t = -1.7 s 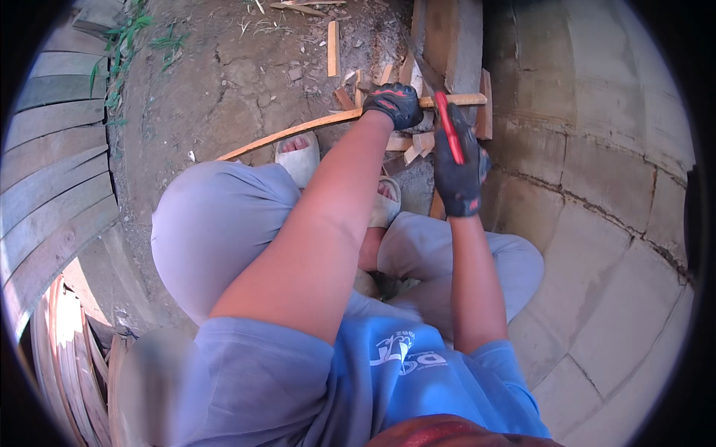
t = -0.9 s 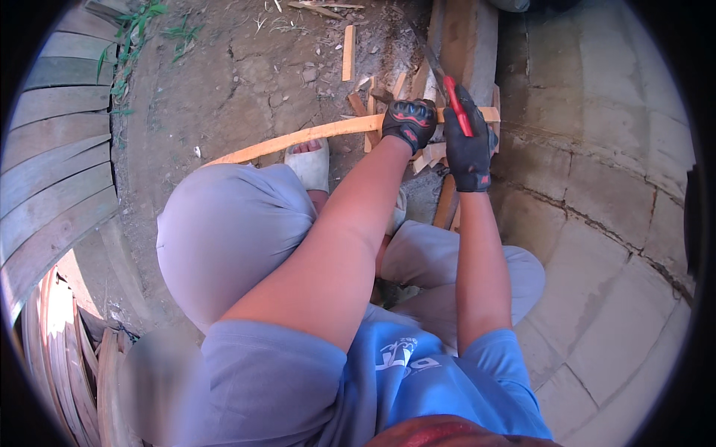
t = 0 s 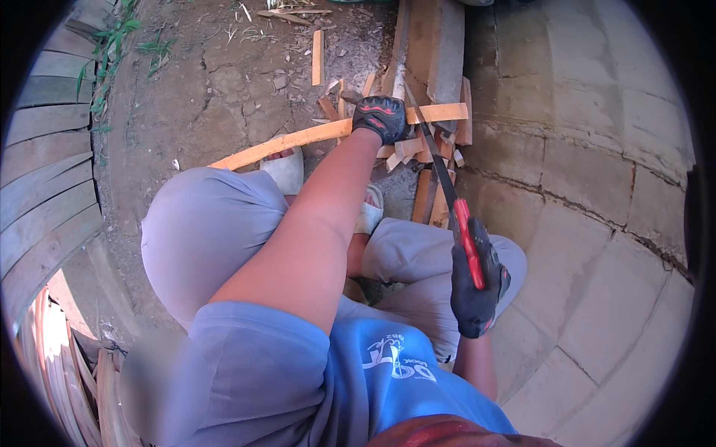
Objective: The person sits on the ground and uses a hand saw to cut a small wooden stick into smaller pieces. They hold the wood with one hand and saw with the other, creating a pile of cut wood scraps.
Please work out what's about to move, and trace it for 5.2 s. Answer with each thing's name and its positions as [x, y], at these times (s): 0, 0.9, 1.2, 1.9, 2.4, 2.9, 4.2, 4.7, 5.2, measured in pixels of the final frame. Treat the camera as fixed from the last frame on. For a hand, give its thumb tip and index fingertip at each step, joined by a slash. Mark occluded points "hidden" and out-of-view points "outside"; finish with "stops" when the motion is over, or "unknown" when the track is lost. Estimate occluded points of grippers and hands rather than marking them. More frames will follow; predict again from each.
hand saw with red handle: [454, 198] [445, 173] [469, 240] [405, 84] [418, 90] [413, 85] stops
long thin wooden stick: [338, 129] [336, 128] [340, 128] [329, 126] [330, 122] [358, 115] hidden [378, 132] [390, 123]
left hand: [404, 123]/[393, 113] [401, 120]/[393, 111] [403, 120]/[393, 109] [393, 123]/[386, 109] [401, 122]/[385, 107] [373, 124]/[347, 89] unknown
right hand: [456, 252]/[469, 223] [448, 220]/[457, 196] [461, 299]/[476, 272] [411, 125]/[419, 98] [431, 191]/[440, 160] [539, 318]/[541, 283] unknown

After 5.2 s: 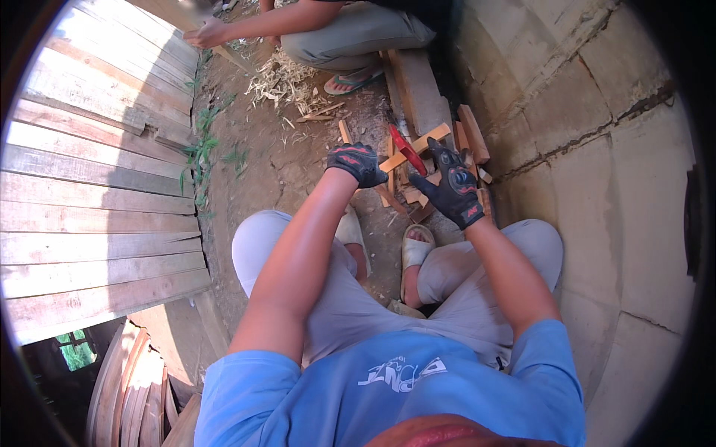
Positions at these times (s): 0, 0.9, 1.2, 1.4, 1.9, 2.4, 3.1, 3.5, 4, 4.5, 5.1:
hand saw with red handle: [395, 132] [394, 135] [394, 132] [394, 135] [398, 143] [406, 150] [413, 198] [414, 197] [442, 197] [441, 196] [413, 154]
long thin wooden stick: [386, 165] [376, 169] [374, 169] [373, 172] [386, 169] [373, 180] [391, 185] [382, 176] [393, 176] stops
left hand: [386, 179]/[366, 162] [377, 179]/[361, 158] [382, 176]/[370, 164] [384, 179]/[372, 162] [388, 180]/[377, 169] [390, 182]/[382, 172] [417, 177]/[413, 170] [409, 170]/[406, 160] [414, 168]/[408, 160] [425, 159]/[415, 153] [423, 158]/[416, 157]
right hand: [419, 171]/[431, 139] [408, 171]/[412, 152] [410, 170]/[414, 146] [407, 171]/[409, 145] [413, 183]/[418, 157] [417, 181]/[423, 158] [430, 246]/[436, 214] [432, 239]/[434, 213] [463, 241]/[469, 219] [467, 243]/[471, 217] [435, 182]/[435, 164]

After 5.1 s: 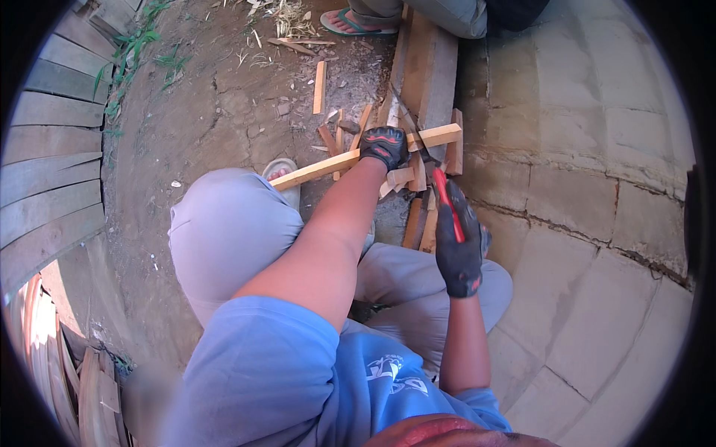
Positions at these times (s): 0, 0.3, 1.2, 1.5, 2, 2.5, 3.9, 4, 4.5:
hand saw with red handle: [434, 165] [428, 151] [429, 154] [453, 259] [420, 140] [449, 258] [426, 151] stops
long thin wooden stick: [358, 156] [359, 155] [353, 154] [360, 146] [358, 141] [361, 140] [356, 152] stops
left hand: [405, 148]/[395, 142] [409, 152]/[398, 144] [403, 148]/[393, 139] [396, 146]/[386, 136] [390, 145]/[380, 132] [393, 146]/[382, 135] [408, 147]/[394, 138] stops
right hand: [446, 210]/[451, 188] [440, 192]/[444, 171] [432, 195]/[437, 174] [448, 318]/[460, 296] [414, 179]/[417, 160] [443, 319]/[450, 308] [420, 187]/[430, 163] [418, 192]/[429, 165] [426, 190]/[433, 166]

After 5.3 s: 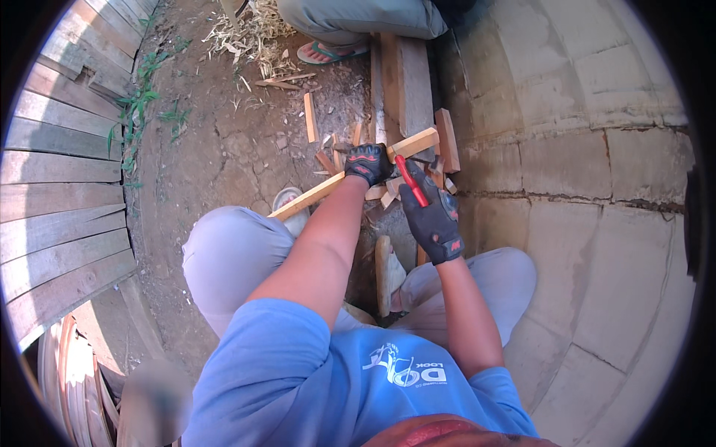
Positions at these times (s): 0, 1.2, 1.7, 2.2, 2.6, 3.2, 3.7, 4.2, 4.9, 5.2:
hand saw with red handle: [397, 156] [404, 157] [436, 217] [407, 161] [403, 153] [406, 158] [408, 153] [440, 215] [390, 130] [392, 134]
right hand: [405, 188]/[409, 166] [415, 192]/[419, 169] [452, 261]/[455, 237] [426, 192]/[428, 173] [417, 185]/[419, 166] [423, 192]/[424, 171] [421, 189]/[424, 170] [459, 259]/[462, 235] [398, 155]/[400, 136] [402, 166]/[407, 146]

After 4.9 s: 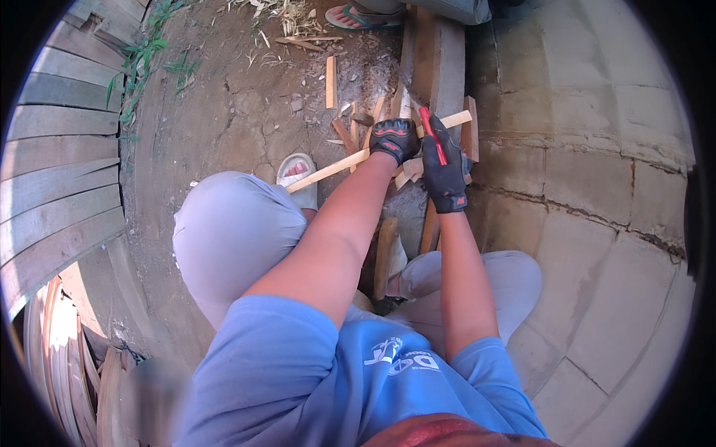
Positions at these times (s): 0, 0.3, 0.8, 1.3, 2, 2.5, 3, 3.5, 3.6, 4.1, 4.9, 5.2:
hand saw with red handle: [423, 111] [424, 115] [430, 114] [466, 208] [428, 121] [432, 121] [448, 156] [443, 156] [427, 123] [449, 156] [424, 115] [438, 123]
right hand: [428, 138]/[432, 118] [430, 150]/[437, 131] [436, 145]/[441, 124] [478, 255]/[483, 231] [443, 152]/[443, 133] [445, 149]/[449, 130] [463, 194]/[467, 173] [465, 192]/[466, 170] [443, 151]/[444, 133] [466, 192]/[470, 171] [439, 136]/[440, 118] [449, 153]/[454, 134]

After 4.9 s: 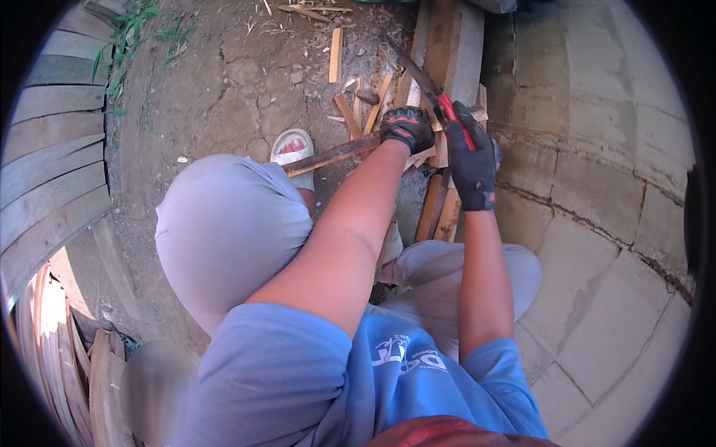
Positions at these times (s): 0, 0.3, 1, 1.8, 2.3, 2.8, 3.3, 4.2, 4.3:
hand saw with red handle: [441, 98] [455, 110] [462, 155] [473, 186] [455, 117] [486, 216] [476, 151] [462, 138] [471, 157]
right hand: [455, 123]/[457, 104] [464, 143]/[470, 123] [475, 204]/[480, 182] [484, 233]/[487, 212] [471, 147]/[475, 125] [494, 272]/[502, 249] [496, 191]/[498, 169] [473, 182]/[478, 161] [479, 203]/[485, 182]

